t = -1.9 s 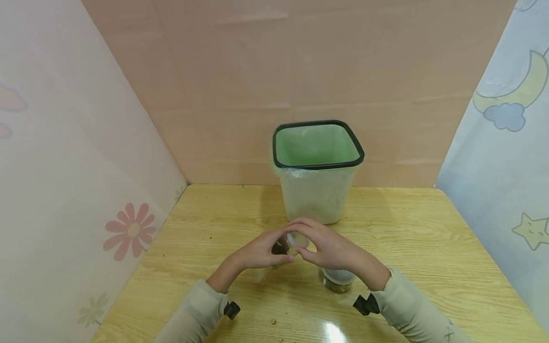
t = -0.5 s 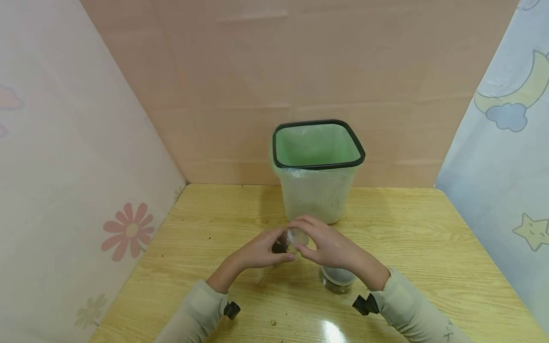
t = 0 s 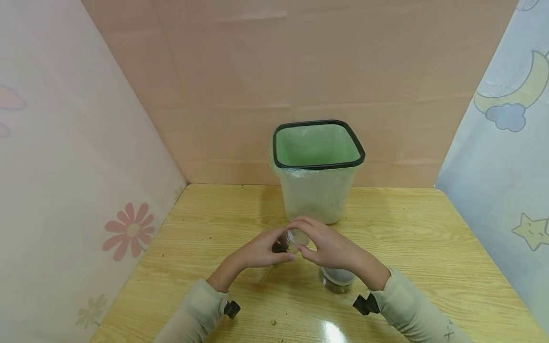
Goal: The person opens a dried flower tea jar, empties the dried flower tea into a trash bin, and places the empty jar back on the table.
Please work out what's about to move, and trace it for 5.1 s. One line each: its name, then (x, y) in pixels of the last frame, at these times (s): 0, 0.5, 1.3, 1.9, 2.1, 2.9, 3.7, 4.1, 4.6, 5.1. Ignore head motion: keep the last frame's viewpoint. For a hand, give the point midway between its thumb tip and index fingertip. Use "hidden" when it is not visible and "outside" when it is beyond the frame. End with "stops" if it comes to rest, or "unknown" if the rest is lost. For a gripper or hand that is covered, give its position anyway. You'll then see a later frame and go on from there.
small clear jar of dried flower tea: (281, 244) (282, 244) (281, 244) (280, 245) (280, 244) (279, 236) (277, 227) (274, 223) (272, 219) (267, 206)
translucent round jar lid: (298, 236) (298, 237) (299, 237) (298, 238) (299, 236) (311, 230) (326, 227) (333, 226) (342, 225) (358, 233)
left hand: (300, 249) (299, 249) (301, 247) (299, 247) (298, 249) (294, 241) (290, 233) (288, 230) (286, 225) (280, 215)
right hand: (296, 241) (296, 241) (296, 242) (299, 243) (299, 242) (309, 236) (324, 231) (330, 230) (340, 228) (356, 233)

